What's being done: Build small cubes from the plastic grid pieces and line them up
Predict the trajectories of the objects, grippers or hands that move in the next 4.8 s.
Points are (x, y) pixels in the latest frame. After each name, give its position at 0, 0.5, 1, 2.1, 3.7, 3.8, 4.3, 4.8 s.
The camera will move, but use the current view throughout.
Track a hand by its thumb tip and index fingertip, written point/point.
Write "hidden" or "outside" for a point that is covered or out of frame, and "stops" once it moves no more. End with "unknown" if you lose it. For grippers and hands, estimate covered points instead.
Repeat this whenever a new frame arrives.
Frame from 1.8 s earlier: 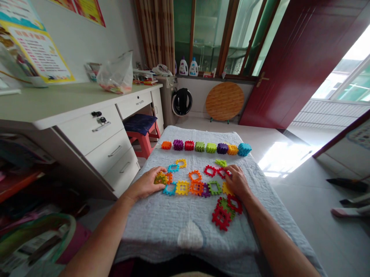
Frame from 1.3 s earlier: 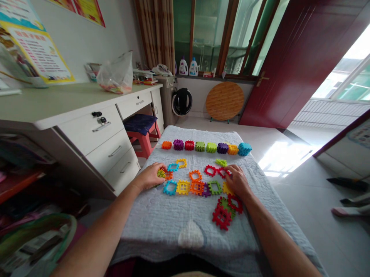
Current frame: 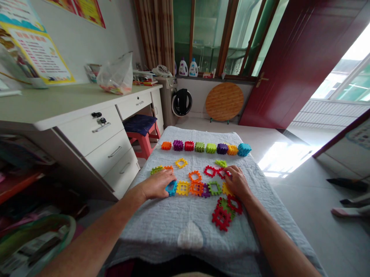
blue square frame piece: (172, 185) (178, 182) (185, 178) (200, 173) (244, 146) stops
blue round-hole square piece: (172, 189) (178, 184) (185, 179) (199, 174) (244, 147) stops
right hand: (227, 175)/(222, 172) (227, 174)/(223, 171) (226, 174)/(222, 171) (204, 180)/(198, 167) (248, 148)/(244, 143) (247, 150)/(243, 144) (242, 150)/(251, 139) (246, 160)/(248, 154)

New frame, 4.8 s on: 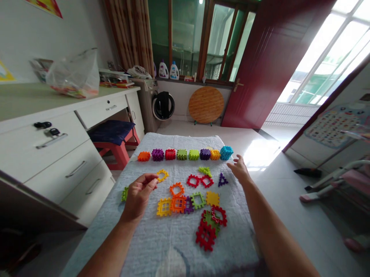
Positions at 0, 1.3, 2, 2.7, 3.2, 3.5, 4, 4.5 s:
lime green triangle piece: (204, 171) (204, 171) (207, 170) (203, 164) (193, 152) stops
lime green window grid piece: (125, 194) (125, 194) (125, 194) (125, 194) (131, 190) (135, 189) (139, 187) (145, 185)
left hand: (157, 180)/(157, 178) (150, 177)/(150, 175) (145, 183)/(143, 178) (139, 178)/(143, 174) (143, 178)/(144, 174) (143, 178)/(145, 174) (145, 184)/(141, 181) (151, 181)/(148, 177)
right hand: (229, 164)/(230, 158) (211, 176)/(208, 170) (212, 175)/(211, 173) (208, 167)/(208, 166) (198, 154)/(197, 154) (198, 153)/(198, 152) (219, 172)/(218, 171) (200, 200)/(196, 189)

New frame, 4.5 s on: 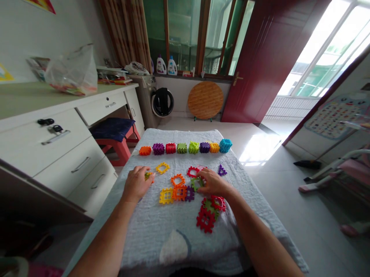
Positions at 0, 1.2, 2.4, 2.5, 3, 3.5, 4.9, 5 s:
green square frame piece: (197, 184) (201, 171) (203, 163) (199, 166) (194, 173) (191, 174) (182, 146) (181, 144)
solid green square piece: (209, 207) (201, 190) (193, 175) (193, 173) (193, 174) (191, 175) (182, 148) (181, 145)
red window grid piece: (206, 220) (189, 198) hidden hidden hidden hidden (175, 183) (175, 183)
left hand: (153, 173)/(150, 170) (193, 199)/(190, 195) (191, 169)/(193, 168) (189, 166)/(191, 165) (188, 167)/(191, 165) (190, 181)/(192, 167) (181, 153)/(182, 145) (180, 150)/(182, 142)
right hand: (200, 189)/(196, 179) (204, 176)/(202, 170) (203, 172)/(203, 160) (201, 174)/(200, 162) (196, 181)/(192, 168) (195, 182)/(189, 168) (204, 169)/(204, 156) (206, 168)/(205, 157)

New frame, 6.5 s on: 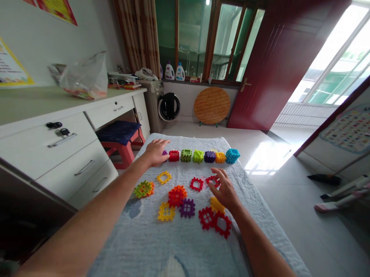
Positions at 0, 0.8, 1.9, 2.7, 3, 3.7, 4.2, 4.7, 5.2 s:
lime green window grid piece: (142, 189) (146, 178) (193, 164) (194, 156) (197, 155) stops
red square frame piece: (212, 182) (212, 182) (212, 182) (212, 182) (212, 182) (209, 176) (206, 180) (203, 183) (206, 183)
left hand: (171, 155)/(172, 142) (150, 184)/(151, 173) (160, 179)/(159, 171) (148, 194)/(150, 175) (151, 191)/(152, 174) (155, 189)/(155, 176) (156, 190)/(156, 176) (156, 190)/(156, 176) (158, 187)/(157, 173)
right hand: (211, 184)/(210, 171) (210, 185)/(208, 174) (194, 172)/(192, 160) (189, 156)/(190, 145) (204, 174)/(199, 168) (211, 177)/(208, 177) (193, 192)/(195, 184) (199, 185)/(198, 175) (202, 188)/(201, 176)

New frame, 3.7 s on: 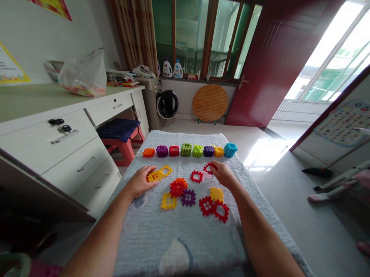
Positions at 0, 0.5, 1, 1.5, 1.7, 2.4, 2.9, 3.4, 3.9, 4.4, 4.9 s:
red square frame piece: (197, 176) (196, 176) (199, 176) (200, 176) (200, 176) (210, 172) (198, 177) (196, 177) (196, 177) (199, 177) (200, 177)
red square frame piece: (209, 168) (207, 171) (204, 174) (206, 174) (201, 175) (210, 172) (198, 177) (196, 177) (196, 177) (199, 177) (200, 177)
red window grid piece: (178, 187) (178, 187) (178, 187) (178, 187) (178, 187) (178, 187) (178, 186) (178, 187) (183, 178) (197, 177) (199, 176)
left hand: (159, 181)/(158, 169) (159, 181)/(159, 169) (160, 182)/(159, 169) (161, 179)/(160, 166) (161, 178)/(160, 166) (177, 197)/(179, 181) (177, 196)/(180, 180) (178, 197)/(179, 180) (183, 186)/(186, 172) (196, 185)/(199, 172) (197, 184)/(197, 180)
right hand: (210, 169)/(208, 170) (195, 183)/(196, 175) (199, 177)/(198, 167) (202, 179)/(201, 168) (199, 182)/(197, 172) (208, 177)/(211, 174) (196, 185)/(196, 173) (195, 183)/(197, 175) (203, 170)/(204, 160) (215, 163)/(215, 157) (212, 166)/(211, 162)

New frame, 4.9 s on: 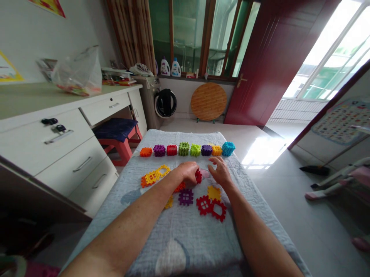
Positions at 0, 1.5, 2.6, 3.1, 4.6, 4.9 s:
red square frame piece: (198, 176) (173, 147) stops
red square frame piece: (198, 176) (173, 146) (173, 146) hidden hidden hidden
red window grid piece: (197, 175) (173, 145) stops
purple window grid piece: (186, 197) (186, 197) (186, 197) (186, 197) (190, 181) (177, 164)
dark purple triangle piece: (221, 176) (221, 176) (214, 166) (210, 171) (207, 171) (207, 170)
yellow window grid piece: (152, 177) (152, 177) (159, 175) (163, 172) stops
orange square frame piece: (145, 182) (145, 182) (150, 180) (150, 178) (154, 179) (154, 179)
left hand: (195, 183)/(195, 179) (172, 149)/(174, 138) (158, 182)/(156, 170) (157, 180)/(156, 171) (188, 186)/(189, 180) (176, 170)/(179, 160)
right hand: (210, 165)/(208, 161) (215, 162)/(213, 159) (212, 168)/(212, 165) (213, 176)/(213, 172) (214, 170)/(211, 165) (212, 175)/(212, 173)

